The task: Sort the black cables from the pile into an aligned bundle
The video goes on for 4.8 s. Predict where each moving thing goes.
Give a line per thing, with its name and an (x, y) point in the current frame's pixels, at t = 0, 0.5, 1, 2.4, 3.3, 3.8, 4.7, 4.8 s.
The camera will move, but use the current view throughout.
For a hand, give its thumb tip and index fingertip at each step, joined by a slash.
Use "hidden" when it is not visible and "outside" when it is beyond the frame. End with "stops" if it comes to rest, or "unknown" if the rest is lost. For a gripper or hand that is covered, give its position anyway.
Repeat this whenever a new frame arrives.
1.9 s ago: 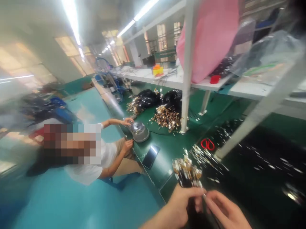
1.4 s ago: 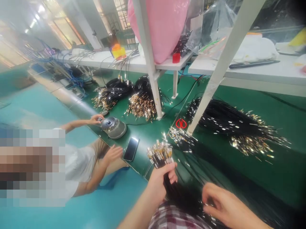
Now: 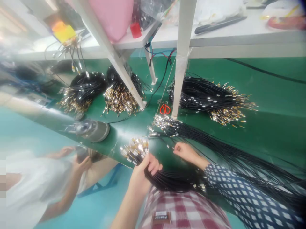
bundle of black cables with metal tips: (153, 174) (155, 170) (158, 170) (158, 177) (157, 175) (157, 174) stops
single black cable: (184, 156) (192, 165) (190, 188) (168, 182) (169, 181) (169, 177) (176, 174) (176, 173)
left hand: (150, 154)/(150, 165) (155, 150)/(155, 146) (159, 150)/(159, 148) (162, 160)/(165, 158) (163, 160)/(166, 165) (163, 157)/(162, 156) (163, 153)/(164, 152) (163, 154)/(163, 155)
right hand: (174, 152)/(174, 152) (189, 161)/(187, 162) (192, 191)/(190, 192) (161, 146)/(168, 155) (164, 150)/(166, 159) (161, 164)/(166, 161) (166, 167)/(163, 172) (168, 166)/(165, 172)

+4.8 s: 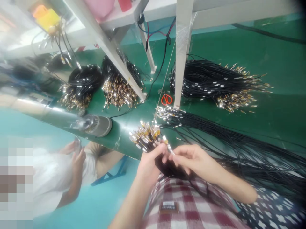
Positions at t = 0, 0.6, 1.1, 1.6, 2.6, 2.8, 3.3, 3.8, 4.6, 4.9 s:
bundle of black cables with metal tips: (161, 163) (160, 162) (159, 161) (158, 158) (157, 164) (159, 163) (159, 162) (158, 170) (161, 167) (160, 168)
single black cable: hidden hidden hidden hidden (191, 149) (189, 161) (185, 165) hidden hidden hidden
left hand: (166, 145)/(166, 146) (165, 145)/(164, 149) (161, 141)/(161, 144) (155, 141)/(157, 143) (155, 144)/(157, 143) (159, 143)/(160, 138) (161, 145)/(164, 144) (159, 150)/(158, 162) (165, 147)/(164, 159) (165, 146)/(163, 159)
right hand: (171, 158)/(168, 163) (178, 164)/(182, 174) (178, 161)/(180, 168) (191, 172)/(195, 180) (187, 151)/(186, 158) (187, 160)/(188, 169) (184, 164)/(182, 170) (187, 152)/(188, 155) (149, 135)/(151, 133) (155, 132)/(152, 132)

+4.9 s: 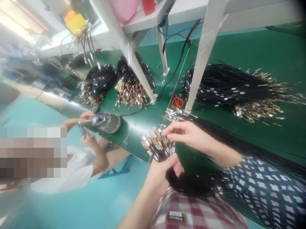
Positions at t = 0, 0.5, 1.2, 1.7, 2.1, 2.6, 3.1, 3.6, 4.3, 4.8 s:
bundle of black cables with metal tips: (171, 174) (172, 172) (167, 172) (170, 171) (176, 171) (171, 170) (168, 169) (171, 168) (179, 170) (178, 170)
single black cable: hidden hidden (199, 151) (199, 152) (187, 156) hidden hidden hidden hidden hidden
single black cable: hidden hidden hidden hidden hidden hidden (193, 148) (200, 161) (202, 173) (202, 168)
left hand: (177, 152)/(175, 165) (179, 152)/(177, 165) (174, 151)/(169, 161) (173, 151)/(169, 161) (181, 151)/(179, 161) (176, 151)/(177, 156) (172, 150)/(168, 160) (177, 148)/(175, 144) (193, 154)/(188, 150) (186, 152)/(182, 154)
right hand: (168, 136)/(165, 136) (157, 134)/(163, 137) (191, 148)/(193, 147) (196, 148)/(196, 150) (187, 146)/(189, 152) (185, 136)/(181, 138) (187, 146)/(189, 148) (198, 160)/(196, 162) (199, 170)/(200, 172) (199, 165)/(199, 168)

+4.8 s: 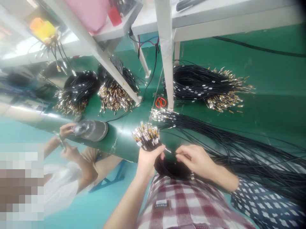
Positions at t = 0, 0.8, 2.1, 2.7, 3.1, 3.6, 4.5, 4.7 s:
bundle of black cables with metal tips: (159, 163) (159, 162) (156, 160) (155, 161) (155, 159) (155, 160) (149, 169) (154, 161)
single black cable: (181, 158) (181, 157) (171, 155) (170, 152) (170, 158) (165, 155) hidden hidden
single black cable: hidden hidden hidden hidden hidden hidden (172, 142) (175, 149)
left hand: (165, 146)/(162, 148) (161, 144)/(159, 145) (158, 144)/(155, 145) (158, 144)/(155, 141) (159, 143)/(156, 138) (160, 146)/(162, 144) (150, 150)/(148, 159) (154, 142)/(152, 142)
right hand: (178, 155)/(178, 158) (179, 157)/(178, 159) (168, 150)/(168, 151) (165, 149)/(168, 159) (168, 154)/(171, 164) (159, 147)/(162, 158) (166, 138)/(166, 145) (174, 147)/(173, 155)

